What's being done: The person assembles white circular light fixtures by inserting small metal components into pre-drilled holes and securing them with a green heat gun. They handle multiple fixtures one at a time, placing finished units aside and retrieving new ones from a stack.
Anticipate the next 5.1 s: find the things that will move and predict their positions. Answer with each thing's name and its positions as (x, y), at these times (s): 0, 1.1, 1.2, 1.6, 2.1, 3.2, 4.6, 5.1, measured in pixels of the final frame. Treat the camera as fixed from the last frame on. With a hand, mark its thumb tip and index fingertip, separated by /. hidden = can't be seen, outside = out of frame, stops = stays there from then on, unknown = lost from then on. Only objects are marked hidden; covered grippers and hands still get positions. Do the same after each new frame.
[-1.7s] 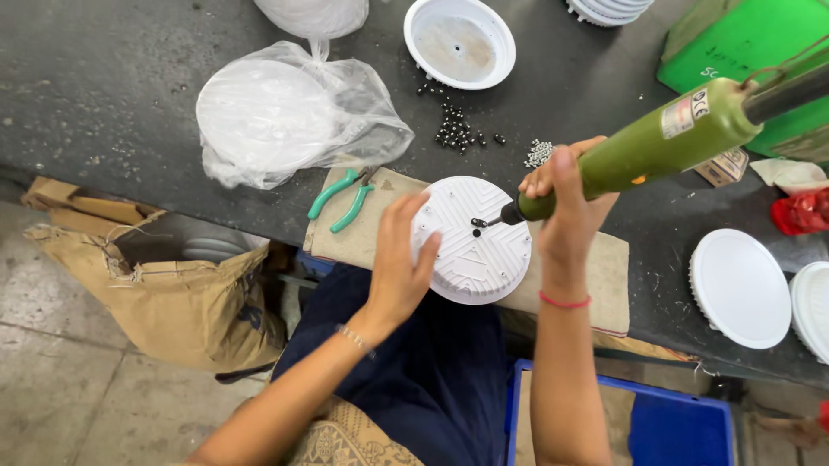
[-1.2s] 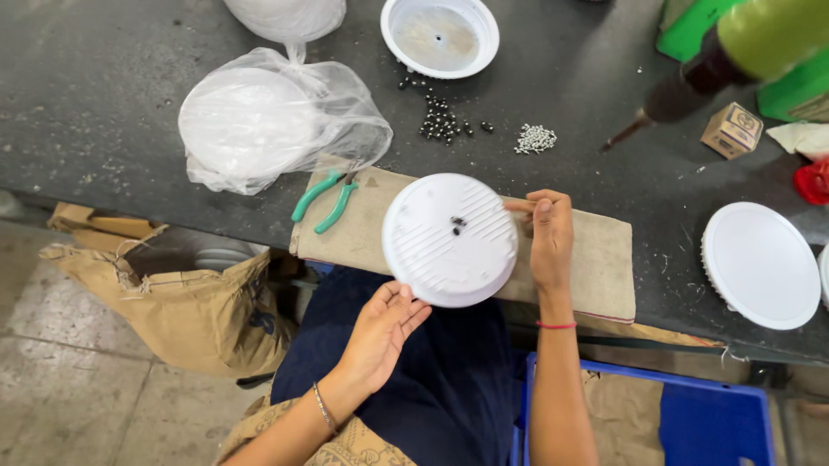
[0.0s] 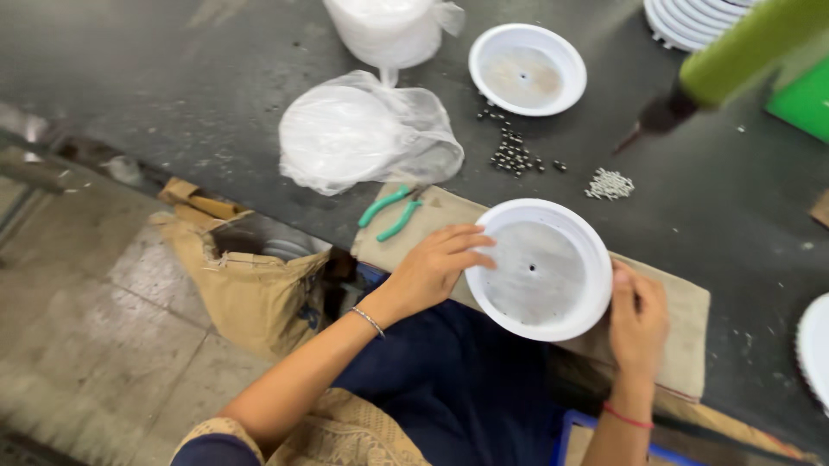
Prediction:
white diffuser disc: hidden (324, 140) (328, 138) (346, 160) (440, 301) (511, 331) (531, 271) (532, 271)
left hand: (458, 263)/(486, 260) (283, 163)/(276, 132) (284, 162)/(275, 128) (289, 170)/(280, 140) (396, 293)/(389, 233) (438, 297)/(464, 276) (485, 264)/(483, 231) (462, 252)/(461, 218)
right hand: (619, 273)/(617, 265) (350, 183)/(344, 173) (339, 186)/(337, 173) (389, 177)/(386, 167) (510, 311)/(503, 306) (566, 383)/(576, 368) (588, 308)/(603, 288) (608, 324)/(621, 308)

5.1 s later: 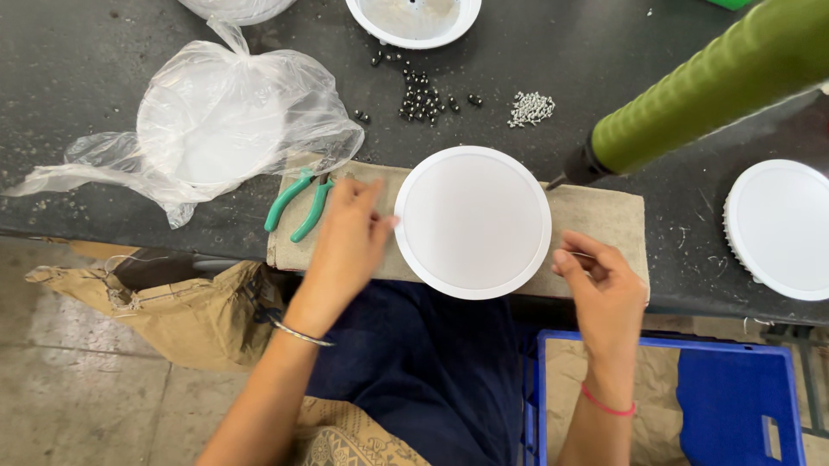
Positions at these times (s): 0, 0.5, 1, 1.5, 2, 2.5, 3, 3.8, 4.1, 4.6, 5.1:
white round ribbed light housing: (473, 223) (473, 224) (453, 238) (455, 260) (440, 284) (435, 288) (434, 290) (403, 199) (396, 195) (474, 263) (477, 266)
white diffuser disc: (473, 221) (475, 222) (455, 238) hidden hidden hidden hidden (406, 205) (397, 198) hidden hidden
left hand: (394, 221)/(383, 182) (443, 167)/(430, 153) (432, 220)/(400, 161) (416, 280)/(442, 252) (420, 315)/(442, 303) (420, 327)/(435, 311) (418, 328)/(436, 314) (371, 189)/(359, 157) (362, 174)/(347, 142) (444, 287)/(467, 266) (458, 290)/(472, 271)
right hand: (559, 255)/(568, 235) (530, 295)/(530, 269) (514, 299)/(535, 257) (473, 279)/(482, 240) (461, 314)/(466, 281) (455, 322)/(460, 288) (455, 320)/(461, 290) (417, 251)/(498, 198) (418, 247)/(484, 195) (556, 201)/(564, 179) (504, 120)/(511, 118)

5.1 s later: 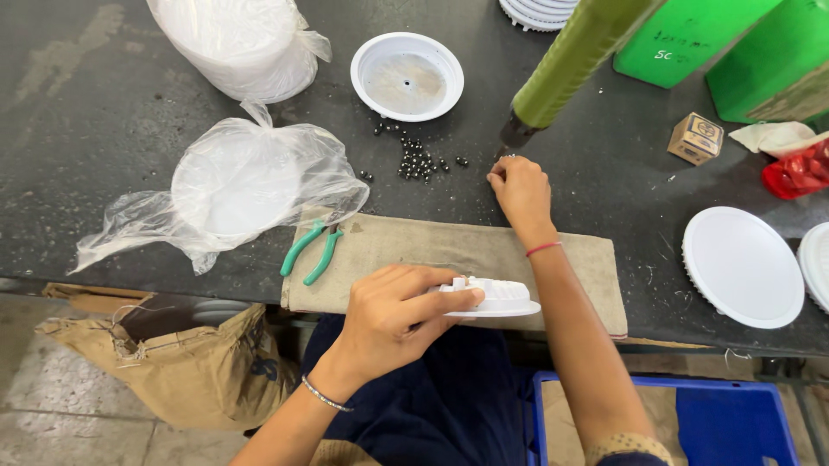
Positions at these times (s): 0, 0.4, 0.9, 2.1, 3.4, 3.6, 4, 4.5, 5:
green electric screwdriver: (570, 58) (570, 58) (570, 58) (570, 58) (684, 104) (735, 243) (728, 274) stops
white round ribbed light housing: (477, 296) (475, 306) (455, 332) (455, 335) (465, 316) stops
left hand: (462, 316)/(474, 297) (458, 325)/(469, 307) (440, 356)/(462, 319) (459, 359)/(471, 315) (443, 336)/(456, 305) (443, 333)/(463, 310) (447, 332)/(464, 312) (450, 331)/(467, 312) (452, 332)/(464, 300)
right hand: (491, 177)/(496, 176) (497, 179)/(499, 178) (525, 337)/(521, 326) (496, 358)/(495, 350) (620, 112)/(610, 142) (780, 257)/(697, 294) (749, 301)/(671, 319) (718, 291)/(659, 314) (668, 292)/(641, 306)

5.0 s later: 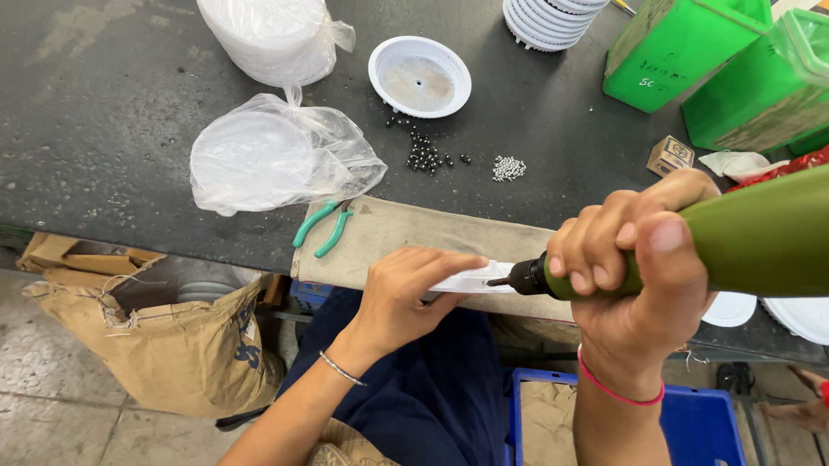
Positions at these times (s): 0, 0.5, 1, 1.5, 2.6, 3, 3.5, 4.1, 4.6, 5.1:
green electric screwdriver: (693, 246) (704, 209) (665, 137) (689, 139) stops
white round ribbed light housing: (474, 277) (473, 258) (464, 278) (441, 249) (476, 276) (455, 262) (462, 287) (456, 305) (464, 299) (464, 297)
white diffuser disc: hidden hidden hidden (440, 250) (451, 268) (455, 274) hidden hidden hidden hidden
left hand: (462, 294)/(479, 260) (479, 275)/(476, 211) (442, 300)/(464, 269) (396, 239)/(384, 213) (441, 281)/(463, 250) (435, 269)/(438, 236) (448, 297)/(445, 266) (433, 319)/(446, 302) (448, 317)/(448, 299) (447, 317)/(463, 298)
right hand: (663, 220)/(638, 244) (622, 193)/(613, 224) (585, 158)/(591, 147) (446, 285)/(482, 251) (473, 296)/(528, 249) (454, 283)/(493, 261) (489, 295)/(500, 283) (489, 307)/(503, 298) (534, 270)/(537, 248) (501, 180)/(502, 173)

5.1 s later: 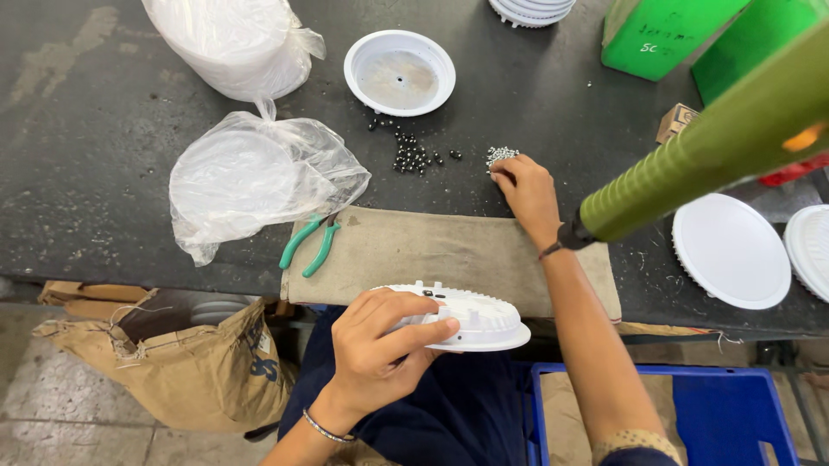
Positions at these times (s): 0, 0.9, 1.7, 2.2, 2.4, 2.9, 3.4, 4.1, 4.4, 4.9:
green electric screwdriver: (719, 149) (719, 149) (719, 149) (719, 149) (719, 149) (677, 233) (670, 282) (686, 299) (679, 306) (674, 268)
white round ribbed light housing: (453, 318) (457, 333) (436, 338) (446, 340) (449, 335) (442, 313) (443, 315) (451, 320) (452, 319) (447, 314)
left hand: (438, 340)/(450, 322) (445, 345)/(452, 328) (443, 346)/(444, 329) (451, 344)/(443, 314) (451, 337)/(446, 309) (450, 318)/(450, 293) (452, 320)/(458, 299) (458, 324)/(467, 304) (465, 323)/(452, 274) (460, 318)/(448, 266)
right hand: (495, 176)/(495, 169) (511, 311)/(502, 297) (480, 351)/(462, 340) (552, 281)/(555, 255) (587, 147)/(745, 67) (708, 168)/(682, 200) (733, 255)/(674, 286) (688, 255)/(662, 289) (679, 251)/(657, 280) (610, 215)/(617, 256)

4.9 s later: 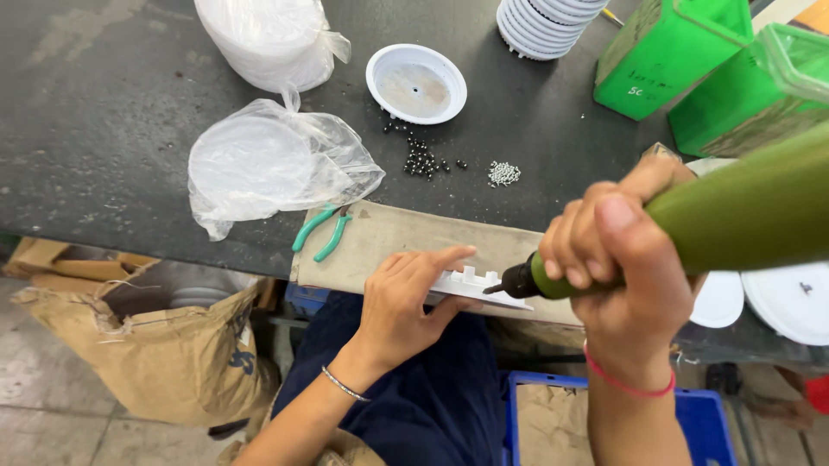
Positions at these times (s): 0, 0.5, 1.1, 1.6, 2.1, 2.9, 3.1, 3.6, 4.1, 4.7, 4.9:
green electric screwdriver: (686, 227) (656, 142) (620, 95) stops
white round ribbed light housing: (469, 289) (468, 318) (449, 282) (498, 287) (621, 305) (688, 272) (689, 272) stops
white diffuser disc: hidden hidden (437, 281) (472, 294) hidden hidden hidden hidden hidden hidden hidden
white round ribbed light housing: (416, 84) (416, 84) (416, 84) (416, 84) (416, 84) (416, 84) (416, 84) (416, 84) (418, 82) (383, 144) (392, 199)
left hand: (470, 302)/(467, 252) (446, 324)/(450, 292) (388, 250)/(386, 231) (430, 275)/(421, 248) (469, 315)/(484, 275) (408, 292)/(416, 263) (405, 291)/(415, 262) (420, 157)/(425, 127) (423, 116)/(428, 115) (333, 109)/(341, 107) (339, 156)/(350, 158)
right hand: (628, 202)/(629, 237) (577, 128)/(583, 141) (543, 299)/(521, 290) (560, 353)/(531, 304) (645, 351)/(649, 329) (698, 304)/(695, 311) (704, 312)/(724, 327) (569, 247)/(571, 238) (556, 249)/(554, 244) stops

